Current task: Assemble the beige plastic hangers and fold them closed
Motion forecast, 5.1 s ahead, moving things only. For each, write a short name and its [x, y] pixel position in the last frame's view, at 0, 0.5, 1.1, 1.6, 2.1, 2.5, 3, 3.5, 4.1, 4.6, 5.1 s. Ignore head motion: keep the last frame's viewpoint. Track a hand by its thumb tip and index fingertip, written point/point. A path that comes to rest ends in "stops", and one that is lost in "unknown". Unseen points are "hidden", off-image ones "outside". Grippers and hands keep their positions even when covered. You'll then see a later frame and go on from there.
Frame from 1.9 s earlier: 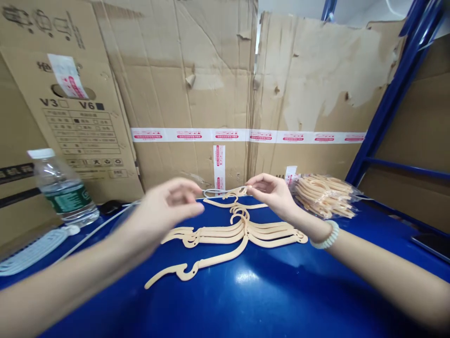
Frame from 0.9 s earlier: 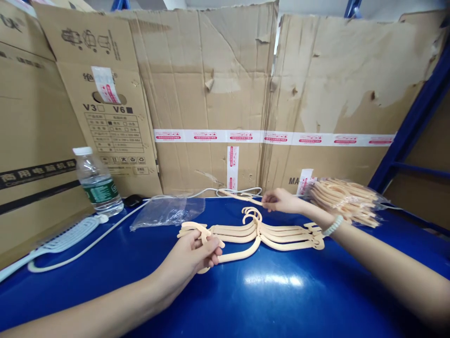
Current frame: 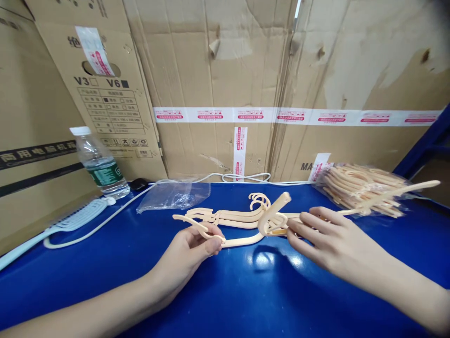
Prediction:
beige plastic folding hanger: [267, 230] [272, 212] [290, 223] [289, 227] [284, 250] [278, 245] [273, 221] [268, 227] [267, 229] [258, 206] [257, 204]
beige plastic folding hanger: [260, 236] [260, 236] [260, 236] [260, 236] [260, 236] [260, 236] [260, 236] [260, 236] [265, 224] [256, 201] [256, 200]
stack of beige plastic hangers: [257, 216] [257, 216] [257, 216] [257, 216] [257, 216] [257, 216] [257, 216] [257, 216] [263, 214] [256, 196] [254, 194]
beige hanger end piece: [199, 227] [189, 221] [197, 228] [198, 233] [192, 236] [188, 236] [183, 234] [188, 254] [183, 246] [187, 213] [195, 214]
left hand: [226, 238]/[222, 241] [215, 226]/[211, 232] [216, 236]/[211, 239] [217, 244]/[216, 244] [215, 244]/[204, 247] [213, 245]/[197, 248] [211, 232]/[204, 236] unknown
right hand: [297, 234]/[290, 235] [309, 222]/[294, 214] [313, 226]/[303, 226] [313, 229]/[303, 229] [308, 251]/[295, 245] [303, 257]/[293, 249] [295, 247]/[290, 234] [293, 242]/[292, 246] [288, 240]/[283, 213] [275, 215]/[273, 197] [274, 241]/[265, 233]

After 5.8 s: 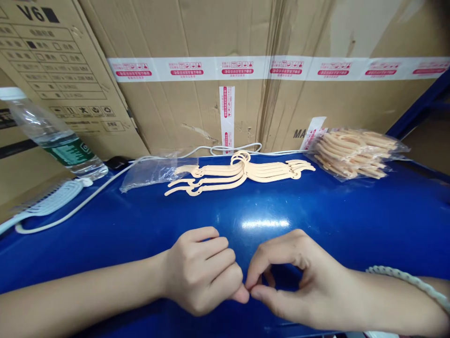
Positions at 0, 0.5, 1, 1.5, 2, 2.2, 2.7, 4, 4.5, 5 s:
beige plastic folding hanger: [245, 175] [245, 175] [245, 175] [245, 175] [245, 175] [245, 173] [247, 174] [241, 170] [240, 167] [247, 184]
beige hanger end piece: [181, 189] [181, 189] [181, 189] [181, 189] [181, 189] [180, 189] [182, 190] [202, 200] [200, 199] [199, 194]
left hand: [248, 293]/[223, 279] [250, 288]/[223, 282] [246, 273]/[219, 286] [242, 277]/[221, 284] [228, 237]/[236, 240] [217, 220]/[225, 228] [220, 218]/[219, 230] [213, 195]/[218, 185] [213, 193]/[216, 181] [213, 190]/[210, 178]
right hand: [254, 295]/[247, 299] [263, 287]/[252, 304] [242, 295]/[257, 299] [237, 302]/[257, 300] [261, 224]/[267, 224] [277, 179]/[277, 185] [286, 181]/[281, 181] [288, 188]/[279, 186] [304, 182]/[285, 173] [290, 176]/[283, 171]

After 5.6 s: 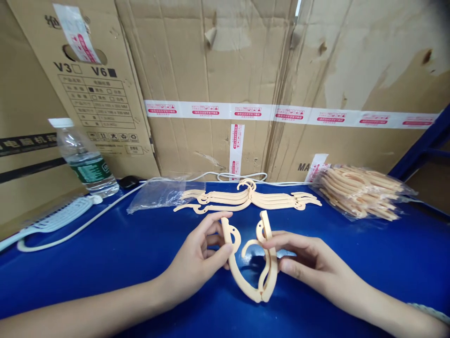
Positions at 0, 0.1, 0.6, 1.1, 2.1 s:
beige plastic folding hanger: [255, 272] [251, 268] [255, 260] stops
beige hanger end piece: [228, 235] [234, 235] [244, 229] [247, 227] [248, 234]
left hand: [238, 243]/[233, 216] [238, 243]/[232, 214] [241, 259]/[248, 249] [237, 260]/[252, 240] [227, 275]/[247, 269]
right hand: [277, 262]/[265, 251] [277, 273]/[258, 252] [283, 290]/[261, 244] [280, 288]/[257, 247] [276, 262]/[269, 259]

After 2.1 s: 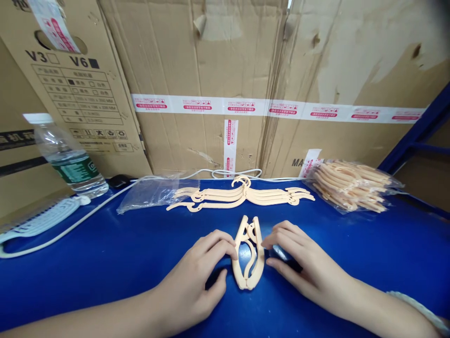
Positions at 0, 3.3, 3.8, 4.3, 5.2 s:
beige plastic folding hanger: [248, 255] [235, 244] stops
left hand: [221, 272]/[241, 266] [213, 254]/[227, 249] [213, 254]/[226, 250] [213, 249]/[225, 247] [216, 240]/[222, 244]

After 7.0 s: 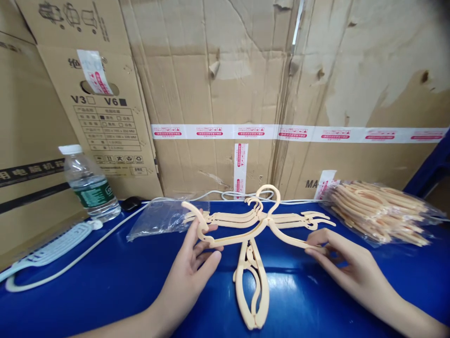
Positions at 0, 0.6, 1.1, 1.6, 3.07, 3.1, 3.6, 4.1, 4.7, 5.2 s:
beige plastic folding hanger: [267, 221] [257, 222] [258, 224] [256, 227] [256, 233] [256, 234] [269, 290] [264, 292] [265, 293] [265, 285]
left hand: [220, 249]/[198, 213] [221, 246]/[216, 228] [220, 244]/[213, 230] [220, 244]/[214, 232] [220, 244]/[210, 228] [220, 244]/[210, 228] [233, 257]/[229, 254] [240, 269]/[240, 265] [240, 276]/[234, 259] [246, 294]/[252, 265]
right hand: [309, 249]/[310, 250] [312, 253]/[297, 249] [318, 245]/[308, 238] [314, 244]/[305, 233] [312, 246]/[304, 233] [312, 247]/[304, 233] [316, 251]/[321, 238] [304, 307]/[279, 275] outside/[281, 276] outside/[286, 278]

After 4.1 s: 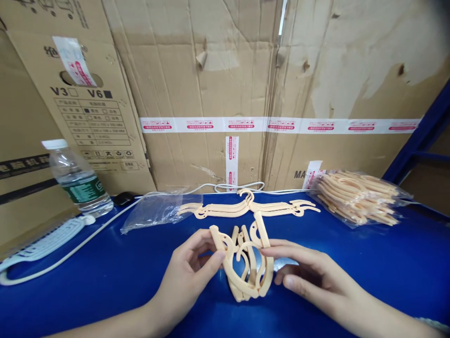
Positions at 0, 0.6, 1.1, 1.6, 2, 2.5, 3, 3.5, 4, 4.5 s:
beige plastic folding hanger: [250, 269] [249, 268] [250, 262] [253, 258] [255, 259] [261, 262] [262, 257] [267, 260] [265, 265] [276, 258]
left hand: [227, 249]/[228, 246] [228, 255]/[222, 241] [232, 269]/[239, 245] [237, 293]/[243, 251] [235, 285]/[245, 245] [234, 280]/[243, 234] [232, 294]/[251, 251] [230, 303]/[249, 245] [231, 311]/[253, 251] [230, 301]/[255, 252]
right hand: [283, 276]/[263, 253] [288, 301]/[263, 252] [291, 310]/[267, 253] [290, 305]/[266, 252] [292, 308]/[269, 255] [290, 279]/[267, 245] [286, 278]/[267, 252] [289, 275]/[276, 261] [288, 289]/[267, 264] [283, 266]/[266, 242]

